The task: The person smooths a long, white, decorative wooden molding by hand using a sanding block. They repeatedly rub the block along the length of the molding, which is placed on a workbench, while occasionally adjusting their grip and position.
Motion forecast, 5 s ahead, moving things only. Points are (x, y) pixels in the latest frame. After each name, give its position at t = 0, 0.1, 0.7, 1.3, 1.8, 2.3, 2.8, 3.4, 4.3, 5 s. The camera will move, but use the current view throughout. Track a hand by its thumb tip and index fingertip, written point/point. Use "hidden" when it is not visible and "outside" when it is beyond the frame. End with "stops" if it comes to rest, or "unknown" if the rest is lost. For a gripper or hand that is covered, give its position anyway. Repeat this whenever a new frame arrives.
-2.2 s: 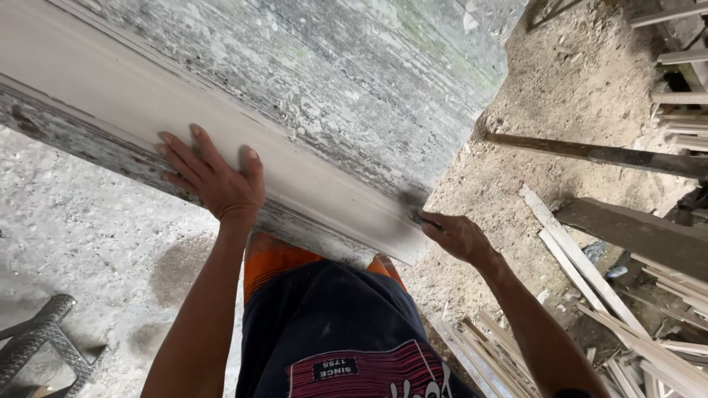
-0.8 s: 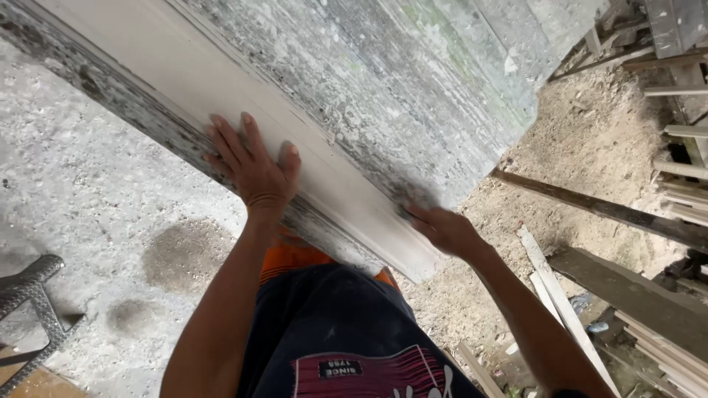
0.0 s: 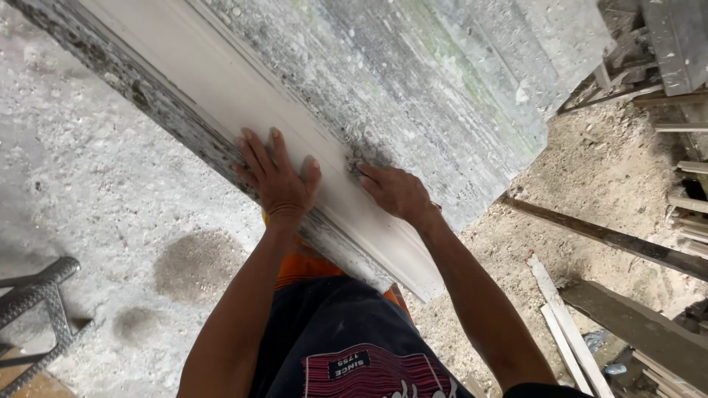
metal scraper with orange handle: (365, 174) (366, 174) (360, 170) (500, 294) (486, 212) (504, 222) (506, 244) (527, 287) (416, 314) (381, 183)
left hand: (314, 158)/(272, 130) (312, 159)/(270, 131) (314, 159)/(272, 131) (312, 156)/(271, 129) (309, 161)/(271, 132) (311, 160)/(274, 129) (311, 159)/(270, 130) (441, 285)/(439, 277) (271, 169)/(241, 144) (196, 98)/(140, 82)
right hand: (368, 185)/(365, 170) (371, 190)/(368, 177) (366, 177)/(363, 165) (492, 289)/(485, 284) (494, 198)/(487, 194) (523, 200)/(520, 203) (505, 225)/(503, 223) (547, 283)/(542, 277) (419, 326)/(420, 334) (387, 194)/(387, 177)

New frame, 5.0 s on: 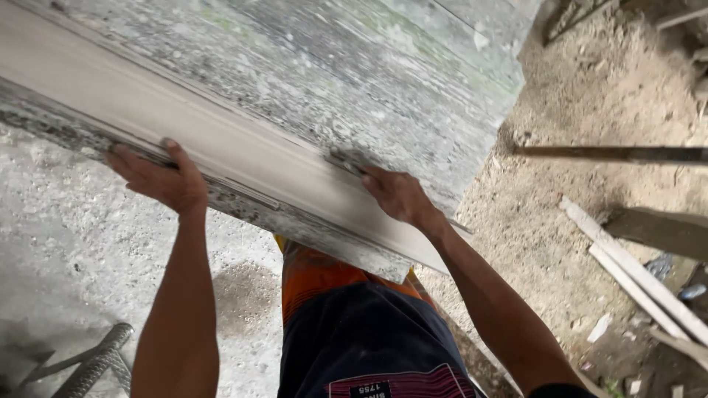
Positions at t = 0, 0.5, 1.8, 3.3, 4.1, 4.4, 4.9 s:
metal scraper with orange handle: (358, 168) (325, 149) (293, 128) (60, 5) outside outside outside
left hand: (165, 142)/(112, 144) (168, 138)/(112, 140) (175, 132)/(110, 136) outside outside outside outside
right hand: (367, 177)/(364, 160) (336, 170)/(338, 153) (294, 134)/(293, 126) (53, 17)/(71, 10) outside outside outside

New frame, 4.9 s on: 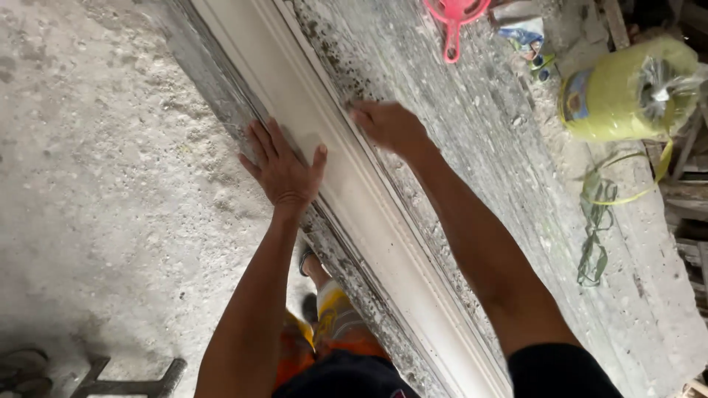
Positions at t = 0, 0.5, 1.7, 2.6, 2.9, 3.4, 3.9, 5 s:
metal scraper with orange handle: (357, 111) (389, 168) outside outside outside outside outside outside
left hand: (323, 145)/(264, 119) (326, 143)/(266, 114) outside outside outside outside outside outside
right hand: (358, 118)/(354, 105) (391, 175)/(391, 160) outside outside outside outside outside outside

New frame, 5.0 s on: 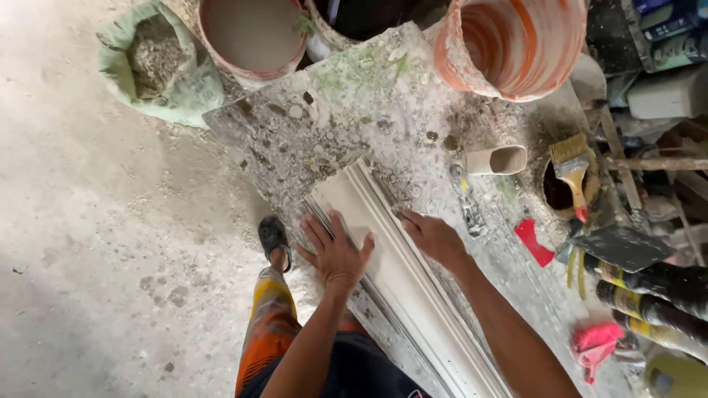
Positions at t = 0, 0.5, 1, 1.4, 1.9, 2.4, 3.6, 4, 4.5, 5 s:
metal scraper with orange handle: (403, 216) (398, 210) (395, 200) (405, 173) (430, 237) (440, 251) (407, 160) (451, 253) (462, 246) (456, 226)
right hand: (404, 226)/(398, 207) (400, 211)/(398, 199) (392, 205)/(393, 192) (404, 184)/(403, 156) (426, 248)/(424, 229) (435, 260)/(437, 240) (407, 170)/(408, 158) (448, 269)/(452, 253) (460, 255)/(466, 234) (456, 231)/(458, 221)

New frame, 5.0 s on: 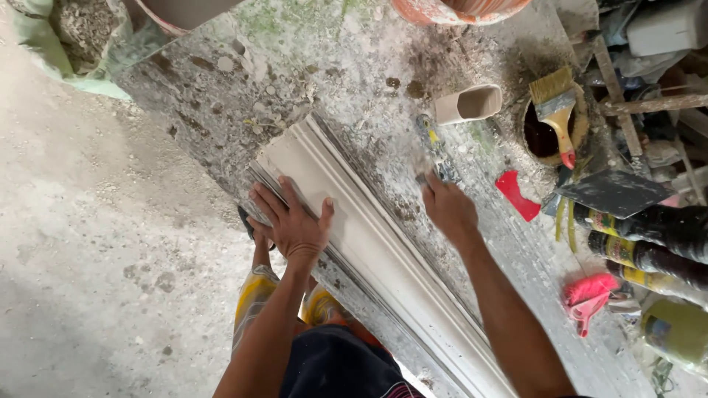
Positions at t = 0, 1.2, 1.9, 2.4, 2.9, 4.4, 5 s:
metal scraper with orange handle: (427, 182) (371, 152) (374, 124) (415, 126) (413, 187) (198, 49) (140, 88)
left hand: (330, 200)/(279, 178) (328, 199)/(279, 177) (329, 206)/(279, 182) (327, 204)/(279, 176) (326, 215)/(278, 178) (150, 33)/(176, 64) (115, 37)/(163, 66)
right hand: (427, 188)/(429, 176) (365, 164)/(368, 135) (371, 129)/(377, 107) (410, 132)/(415, 126) (409, 199)/(415, 180) (205, 79)/(196, 42) (106, 69)/(118, 90)

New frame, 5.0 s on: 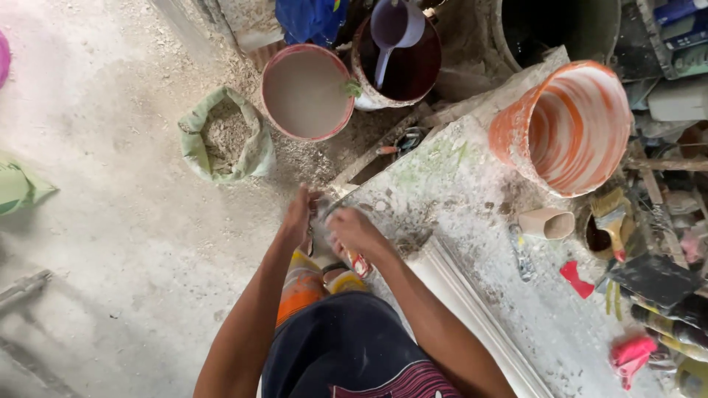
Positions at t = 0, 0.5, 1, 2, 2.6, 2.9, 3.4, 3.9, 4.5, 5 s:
metal scraper with orange handle: (345, 238) (360, 241) (312, 234) (442, 350) (432, 316) (405, 291) (417, 303) (403, 288) (431, 303) (424, 293)
left hand: (305, 185)/(325, 195) (276, 179)/(267, 177) (274, 171)/(284, 181) (345, 237)/(333, 238) (390, 282)/(385, 258) (390, 282)/(382, 258) (390, 283)/(383, 258) (391, 286)/(386, 261) (395, 292)/(394, 270) (391, 292)/(392, 267)
right hand: (325, 226)/(329, 238) (360, 256)/(363, 237) (320, 254)/(319, 233) (443, 363)/(444, 343) (434, 326)/(430, 309) (408, 299)/(407, 283) (418, 311)/(419, 295) (403, 297)/(404, 280) (432, 312)/(435, 318) (425, 300)/(425, 304)

